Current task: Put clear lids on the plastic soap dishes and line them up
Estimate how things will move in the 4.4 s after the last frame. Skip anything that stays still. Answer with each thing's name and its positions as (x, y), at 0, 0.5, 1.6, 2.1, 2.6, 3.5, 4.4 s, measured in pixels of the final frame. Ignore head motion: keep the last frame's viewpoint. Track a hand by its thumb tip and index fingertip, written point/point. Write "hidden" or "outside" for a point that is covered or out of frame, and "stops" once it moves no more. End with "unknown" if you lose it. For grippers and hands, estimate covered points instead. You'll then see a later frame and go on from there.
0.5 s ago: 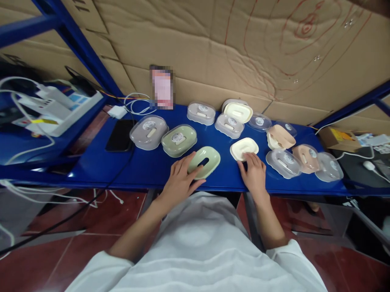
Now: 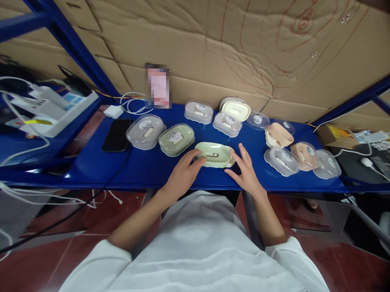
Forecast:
green soap dish shell: (214, 154) (220, 152) (209, 159) (209, 161) (210, 165) (206, 164) (206, 165)
clear lid with sticker: (258, 120) (258, 120) (248, 130) (236, 150) (209, 162) (205, 160) (205, 162)
left hand: (201, 164)/(207, 160) (210, 163)/(217, 159) (199, 174)/(203, 168) (199, 174)/(203, 169) (200, 176)/(203, 161) (199, 175)/(202, 158) (199, 176)/(202, 162)
right hand: (227, 169)/(229, 151) (227, 165)/(225, 155) (240, 136)/(250, 124) (244, 159)/(239, 151) (227, 172)/(220, 160) (216, 174)/(207, 163) (215, 178)/(212, 160)

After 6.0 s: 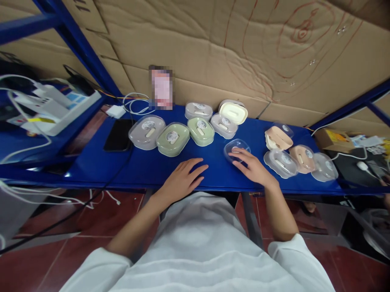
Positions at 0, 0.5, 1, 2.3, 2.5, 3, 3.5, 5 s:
clear lid with sticker: (236, 151) (211, 166) (202, 158) (186, 157) (188, 157) (188, 159) (188, 159) (221, 157)
cream soap dish base: (269, 143) (267, 135) (243, 141) (240, 151) (252, 156) (253, 157) (253, 157) hidden
peach soap dish shell: (279, 137) (279, 137) (279, 137) (279, 137) (279, 137) (219, 171) (226, 162) (222, 161)
left hand: (201, 176)/(208, 166) (208, 184)/(206, 176) (193, 172)/(196, 171) (169, 158)/(173, 151) (176, 160)/(175, 149) (208, 185)/(216, 176) (214, 174)/(223, 171) (213, 170)/(218, 162)
right hand: (237, 160)/(230, 153) (261, 146)/(261, 140) (241, 156)/(235, 156) (232, 173)/(233, 156) (249, 170)/(248, 156) (228, 181)/(223, 168) (234, 179)/(244, 157) (226, 172)/(226, 157)

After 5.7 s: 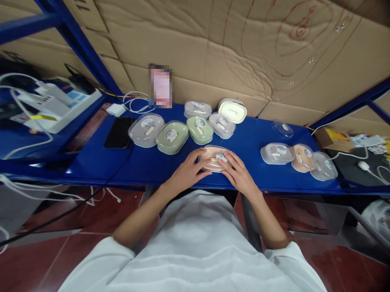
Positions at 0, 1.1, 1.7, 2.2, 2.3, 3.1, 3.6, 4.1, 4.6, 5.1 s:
clear lid with sticker: (215, 157) (215, 156) (261, 127) stops
peach soap dish shell: (215, 161) (215, 160) (261, 130) stops
cream soap dish base: (232, 111) (232, 111) (232, 111) (234, 129) (231, 151) (220, 166) (222, 176) hidden hidden hidden
lavender soap dish shell: hidden hidden hidden (232, 119) (228, 133) (203, 154) (221, 163) (212, 162) (209, 162) (210, 167)
clear lid with sticker: (283, 129) (283, 129) (283, 129) (283, 129) (283, 129) (283, 129) (283, 129) (283, 129) (291, 124) (209, 162)
left hand: (209, 170)/(211, 163) (209, 169)/(208, 161) (207, 168)/(211, 160) (207, 167)/(211, 155) (209, 169)/(212, 154) (202, 170)/(205, 161) (213, 179)/(220, 171) (203, 175)/(210, 171) (201, 175)/(205, 170) (202, 179)/(204, 164)
right hand: (224, 172)/(217, 160) (222, 173)/(214, 163) (242, 121)/(247, 108) (243, 133)/(243, 123) (240, 150)/(237, 142) (221, 178)/(230, 152) (229, 178)/(226, 168) (258, 147)/(254, 140) (283, 125)/(290, 121) (218, 176)/(214, 160)

